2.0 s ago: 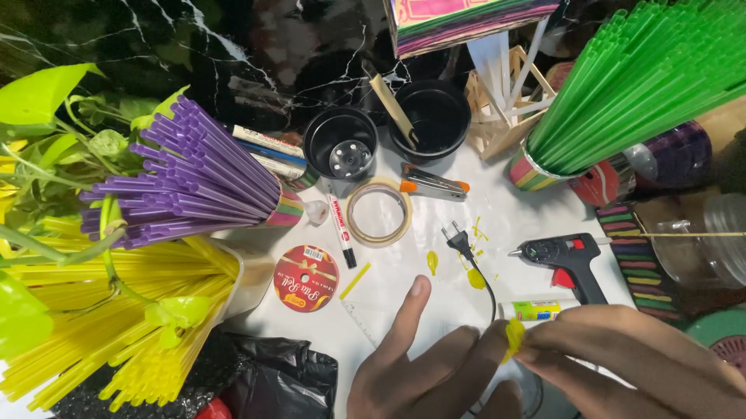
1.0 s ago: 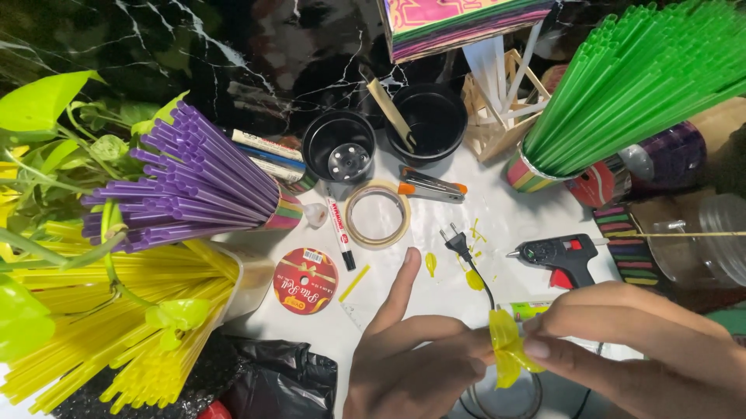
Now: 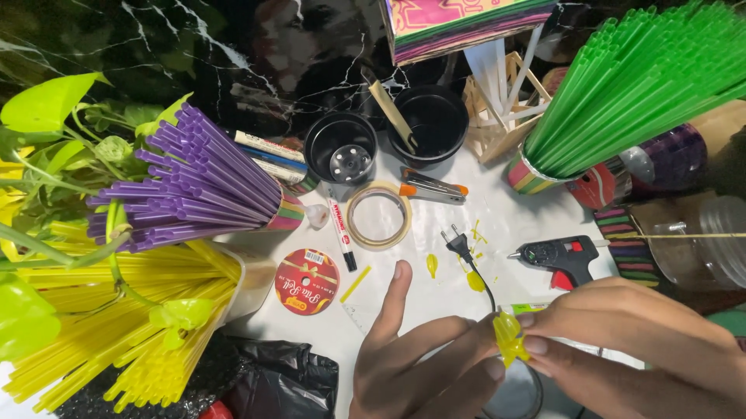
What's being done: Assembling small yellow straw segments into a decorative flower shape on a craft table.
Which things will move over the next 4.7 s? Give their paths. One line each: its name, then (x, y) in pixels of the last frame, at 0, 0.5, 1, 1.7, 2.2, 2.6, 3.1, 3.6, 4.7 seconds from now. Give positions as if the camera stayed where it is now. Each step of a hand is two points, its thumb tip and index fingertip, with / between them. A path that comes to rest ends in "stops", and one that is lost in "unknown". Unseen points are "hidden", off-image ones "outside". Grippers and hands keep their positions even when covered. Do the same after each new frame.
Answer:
yellow straw flower piece: (509, 338) (505, 325) (509, 334) (501, 334) (503, 329) (498, 300) (495, 285) (470, 299) (499, 336)
left hand: (485, 371)/(490, 371) (495, 368)/(512, 333) (479, 326)/(491, 325) (483, 336)/(483, 334) (473, 329)/(482, 331) (471, 316)/(478, 305) (477, 287)/(463, 287) (477, 309)/(444, 255) (485, 331)/(449, 284)
right hand: (537, 342)/(527, 348) (516, 348)/(522, 339) (543, 358)/(526, 337) (523, 351)/(533, 333) (522, 338)/(530, 320) (559, 335)/(540, 317) (498, 349)/(511, 258) (490, 342)/(500, 268) (507, 347)/(513, 325)

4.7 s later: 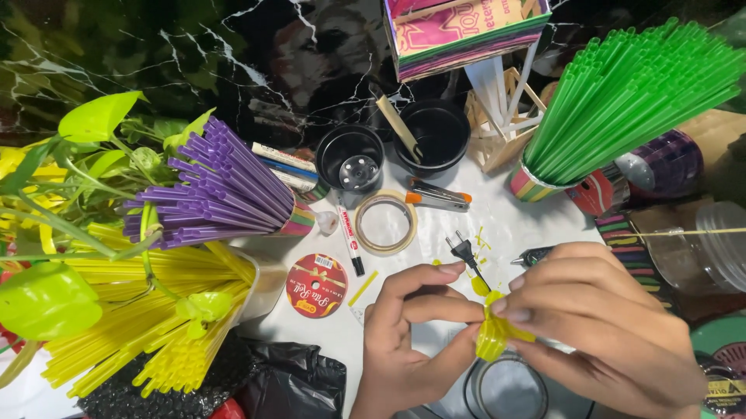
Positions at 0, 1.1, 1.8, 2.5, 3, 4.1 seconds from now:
yellow straw flower piece: (495, 329) (506, 338) (513, 376) (507, 359) (496, 329) (488, 318)
left hand: (483, 326)/(449, 281) (485, 330)/(448, 303) (495, 354)/(458, 318) (492, 338)/(458, 315) (476, 313)/(442, 296) (484, 304)/(450, 292)
right hand: (504, 341)/(508, 319) (511, 331)/(528, 306) (532, 357)/(547, 342) (529, 349)/(550, 341) (525, 328)/(539, 328) (508, 318)/(529, 292)

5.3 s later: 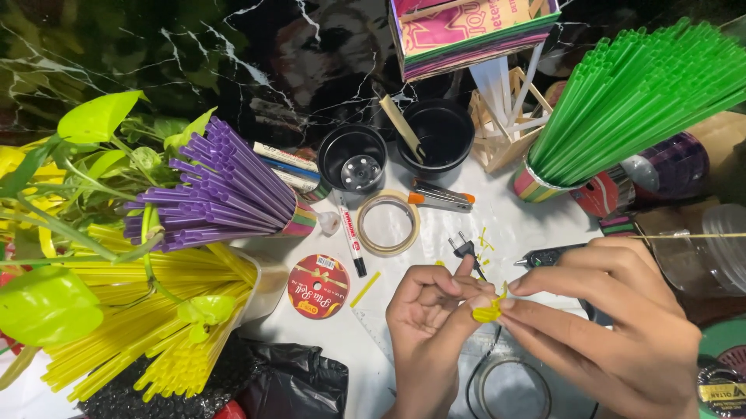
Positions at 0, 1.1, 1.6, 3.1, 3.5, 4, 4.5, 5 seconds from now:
yellow straw flower piece: (491, 308) (498, 310) (501, 292) (416, 288) stops
yellow straw petal: hidden hidden hidden (438, 367) (467, 337) (480, 337) (479, 342) (485, 343)
clear plastic ruler: hidden hidden hidden (561, 359) (530, 352) (486, 344) (514, 378) (541, 411)
left hand: (486, 299)/(456, 295) (492, 303)/(460, 302) (481, 297)/(449, 296) (438, 386)/(441, 379) (465, 357)/(461, 344) (468, 350)/(462, 341) (466, 347)/(470, 341) (459, 357)/(465, 349)
right hand: (498, 310)/(504, 301) (522, 313)/(518, 304) (529, 288)/(531, 284) (480, 356)/(476, 322) (502, 336)/(479, 298) (489, 362)/(471, 309) (469, 346)/(457, 328) (499, 344)/(480, 343)

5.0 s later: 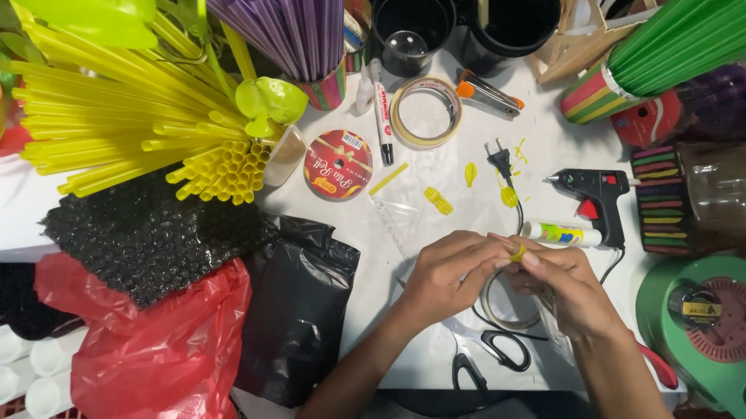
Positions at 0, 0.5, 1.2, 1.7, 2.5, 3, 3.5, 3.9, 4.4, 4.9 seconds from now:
yellow straw petal: (518, 253) (517, 264) (522, 260) (514, 264) (513, 259) (527, 263) (514, 256) (512, 254) (525, 271) (524, 271)
clear plastic ruler: (552, 320) (563, 328) (521, 272) (533, 298) (554, 339) (560, 322) (551, 334) (545, 343) (537, 355) (549, 271)
left hand: (498, 259)/(509, 251) (485, 256)/(497, 268) (507, 271)/(507, 268) (505, 263)/(509, 265) (508, 262)/(514, 260) (507, 269)/(511, 270) (509, 269)/(506, 271) (506, 267)/(505, 266) (514, 270)/(518, 266) (508, 273)/(513, 271)
right hand: (523, 259)/(501, 258) (572, 256)/(521, 250) (548, 252)/(515, 231) (513, 251)/(502, 233) (517, 253)/(498, 256) (582, 245)/(536, 246) (518, 261)/(512, 248) (517, 258)/(510, 245) (524, 261)/(528, 286) (574, 244)/(538, 246)

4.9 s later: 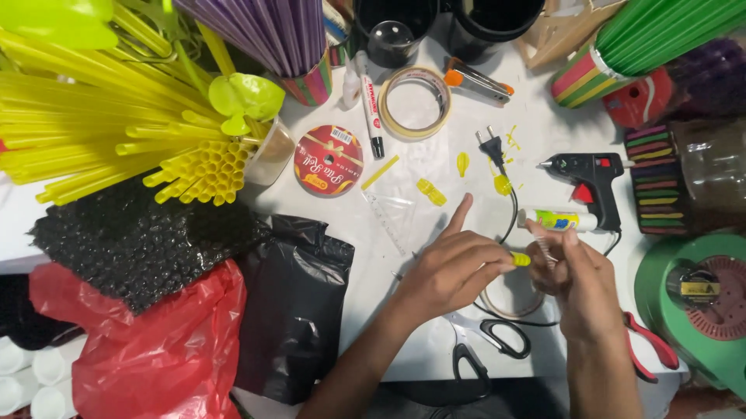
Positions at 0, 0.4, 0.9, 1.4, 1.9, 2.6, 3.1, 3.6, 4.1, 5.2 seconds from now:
yellow straw petal: (520, 260) (510, 250) (499, 240) (512, 280) (513, 261) (514, 235) (512, 235) (509, 229) (508, 230) (487, 188)
clear plastic ruler: (545, 258) (547, 257) (548, 254) (577, 269) stops
left hand: (504, 262)/(509, 260) (506, 256)/(511, 257) (495, 247)/(490, 245) (503, 283)/(500, 284) (503, 261)/(506, 247) (502, 237)/(500, 237) (493, 237)/(489, 240) (486, 232)/(485, 233) (488, 231)/(490, 229) (440, 195)/(447, 185)
right hand: (571, 230)/(535, 233) (521, 253)/(511, 242) (530, 228)/(542, 196) (521, 286)/(508, 269) (521, 265)/(520, 256) (514, 238)/(518, 212) (504, 242)/(504, 208) (524, 226)/(536, 211) (491, 241)/(492, 232) (484, 189)/(479, 187)

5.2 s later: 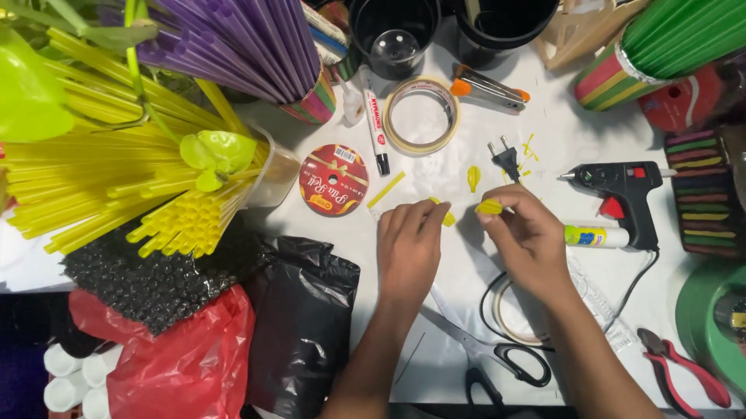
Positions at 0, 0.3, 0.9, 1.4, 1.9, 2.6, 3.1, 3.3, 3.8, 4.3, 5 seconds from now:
yellow straw flower piece: (444, 214) (457, 221) (484, 243) (479, 239) (482, 243) (484, 236) (485, 238) (486, 238) (483, 237) (475, 238) (475, 231)
yellow straw petal: (490, 208) (515, 229) (493, 258) (490, 254) (502, 245) (508, 243) (508, 237) (510, 234) (500, 232) hidden hidden
left hand: (441, 215)/(447, 205) (442, 228)/(452, 216) (472, 245)/(476, 239) (463, 246)/(471, 237) (472, 250)/(475, 246) (477, 244)/(478, 237) (475, 246)/(480, 242) (476, 246)/(478, 241) (472, 246)/(476, 243) (468, 240)/(475, 233) (467, 233)/(474, 229)
right hand: (487, 210)/(482, 207) (500, 231)/(497, 233) (498, 242)/(492, 242) (497, 283)/(491, 239) (497, 253)/(495, 242) (494, 248)/(494, 245) (502, 240)/(494, 245) (503, 236)/(495, 245) (495, 239)/(494, 228) (483, 238)/(483, 228) (482, 234)/(483, 217)

